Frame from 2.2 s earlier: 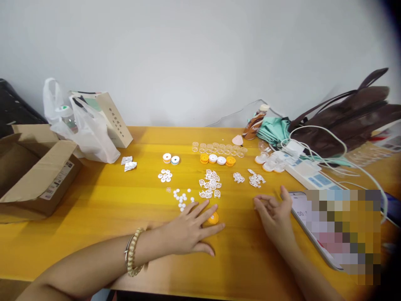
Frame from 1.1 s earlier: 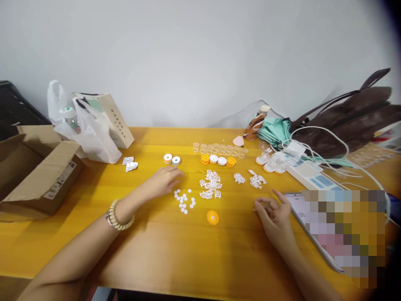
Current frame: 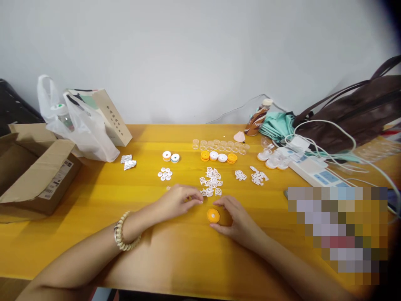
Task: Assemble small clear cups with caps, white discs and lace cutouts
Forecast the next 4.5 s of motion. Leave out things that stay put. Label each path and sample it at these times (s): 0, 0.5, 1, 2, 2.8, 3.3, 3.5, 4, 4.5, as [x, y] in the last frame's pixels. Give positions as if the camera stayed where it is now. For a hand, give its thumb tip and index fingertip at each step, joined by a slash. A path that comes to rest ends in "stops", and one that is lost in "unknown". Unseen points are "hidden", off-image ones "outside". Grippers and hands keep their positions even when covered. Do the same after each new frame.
left hand: [199, 199]/[203, 201] [210, 210]/[215, 213] [208, 206]/[212, 210] [205, 223]/[213, 218] [190, 189]/[193, 187] [193, 189]/[193, 191] [210, 206]/[213, 205] [212, 224]/[214, 209] [211, 225]/[214, 213]
right hand: [214, 221]/[214, 206] [213, 220]/[213, 212] [213, 221]/[214, 212] [213, 221]/[214, 212] [211, 224]/[213, 211] [222, 207]/[221, 202] [220, 211]/[215, 205] [222, 216]/[216, 215] [221, 222]/[213, 221]

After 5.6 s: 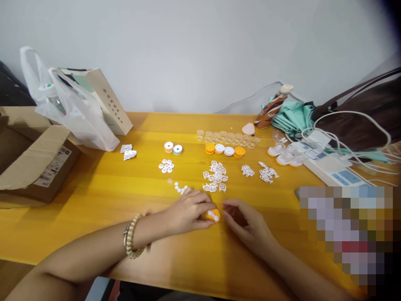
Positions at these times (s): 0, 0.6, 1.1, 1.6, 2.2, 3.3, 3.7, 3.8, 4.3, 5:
orange cap: [214, 216] [216, 210] [216, 213] [213, 225] [210, 224] [212, 221] stops
small white disc: [210, 213] [212, 207] [211, 215] [209, 224] [207, 222] [211, 217] stops
small white disc: [216, 218] hidden hidden hidden [215, 226] stops
left hand: [213, 224]/[218, 210] [216, 220]/[223, 205] [213, 211]/[217, 211] [210, 245]/[207, 219] [211, 234]/[210, 220] [208, 215]/[214, 218] [211, 215]/[214, 217] [211, 214]/[214, 217] [206, 230]/[209, 227] [206, 233]/[209, 229]
right hand: [225, 214]/[222, 207] [216, 211]/[217, 202] [219, 210]/[217, 205] [215, 223]/[209, 218] [261, 206]/[281, 185] [215, 227]/[215, 213] [213, 227]/[214, 214] [213, 227]/[214, 215] [214, 226]/[212, 219] [214, 225]/[214, 223]

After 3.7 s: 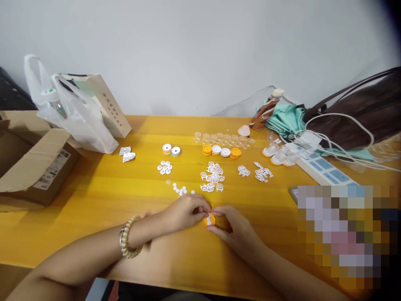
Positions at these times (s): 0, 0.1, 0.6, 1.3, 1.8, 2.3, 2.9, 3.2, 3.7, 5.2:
orange cap: [210, 220] [210, 220] [211, 220] [212, 221] [211, 220] [211, 219] [212, 218] [216, 211] [218, 208] [221, 206]
white cap: [216, 149] [216, 149] [216, 149] [216, 149] [216, 149] [216, 149] [216, 149] [216, 149] hidden [214, 202]
small white disc: [209, 217] [208, 218] [209, 217] [209, 217] [209, 216] [211, 213] [214, 209] [215, 207] [217, 205] hidden
small white disc: [209, 223] [209, 223] [210, 222] [210, 222] [210, 222] [209, 222] [215, 218] [218, 215] [219, 212] hidden
left hand: [208, 214]/[211, 216] [209, 213]/[211, 216] [204, 228]/[207, 226] [204, 232]/[207, 228] [206, 218]/[210, 216] [208, 216]/[210, 218] [210, 215]/[214, 217] [215, 192]/[218, 190] [221, 150]/[218, 149] [212, 208]/[219, 192]
right hand: [211, 226]/[212, 213] [210, 226]/[212, 214] [212, 225]/[210, 218] [212, 224]/[211, 221] [212, 223]/[210, 218] [211, 224]/[210, 218] [212, 227]/[215, 214] [216, 220]/[217, 208] [218, 217]/[218, 204] [218, 214]/[216, 194]

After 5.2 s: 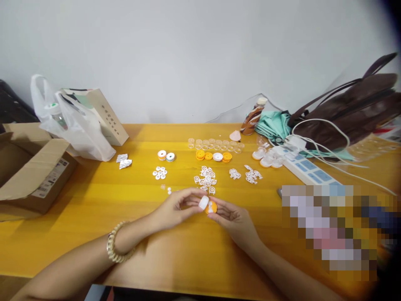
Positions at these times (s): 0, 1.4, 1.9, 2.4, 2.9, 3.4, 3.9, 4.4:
white cap: [204, 202] [205, 212] [205, 215] [204, 220] stops
left hand: [202, 209]/[208, 194] [208, 222]/[212, 209] [205, 223]/[215, 208] [202, 226]/[211, 215] [205, 231]/[212, 217] [191, 181]/[199, 177] [194, 181]/[195, 183] [196, 185]/[200, 180]
right hand: [208, 215]/[207, 196] [209, 219]/[208, 206] [209, 217]/[206, 211] [248, 174]/[246, 172] [247, 167]/[246, 169] [214, 183]/[213, 183] [213, 188]/[213, 189] [213, 190]/[213, 189]

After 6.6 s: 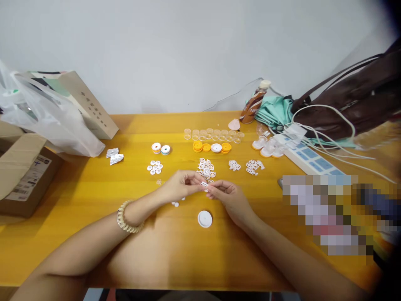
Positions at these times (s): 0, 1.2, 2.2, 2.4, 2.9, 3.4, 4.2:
left hand: [209, 188]/[207, 185] [197, 184]/[199, 186] [199, 181]/[205, 175] [205, 185]/[210, 180] [204, 186]/[210, 182] [205, 186]/[208, 180] [210, 183]/[208, 179]
right hand: [208, 187]/[208, 188] [214, 184]/[217, 182] [209, 189]/[214, 188] [208, 192]/[213, 190] [207, 194]/[211, 192] [208, 192]/[213, 190] [210, 187]/[217, 186]

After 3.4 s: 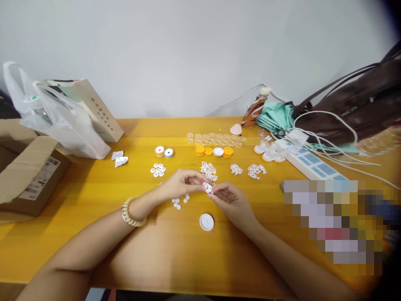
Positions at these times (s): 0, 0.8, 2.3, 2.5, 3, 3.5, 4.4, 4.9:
white cap: [207, 222] [207, 222] [207, 212] [208, 213] [209, 204] [212, 193] [212, 198] [211, 197]
small white lace cutout: [209, 190] [209, 188] [207, 209] [207, 207] [207, 200] hidden hidden hidden
white lace cutout: [207, 186] [208, 186] [206, 208] [206, 206] [207, 199] hidden hidden hidden
small clear cup: [190, 138] [190, 138] [190, 138] [190, 138] [190, 138] [191, 136] [205, 181] [209, 189]
left hand: [207, 189]/[210, 184] [212, 186]/[209, 182] [208, 212]/[211, 214] [207, 213]/[211, 219] [210, 204]/[208, 203] [192, 140]/[194, 129] [206, 176]/[206, 170] [213, 190]/[212, 181]
right hand: [210, 195]/[214, 193] [211, 190]/[218, 189] [207, 218]/[212, 210] [207, 219]/[212, 212] [206, 213]/[203, 202] [211, 200]/[208, 186] [211, 202]/[207, 201] [209, 203]/[205, 197]

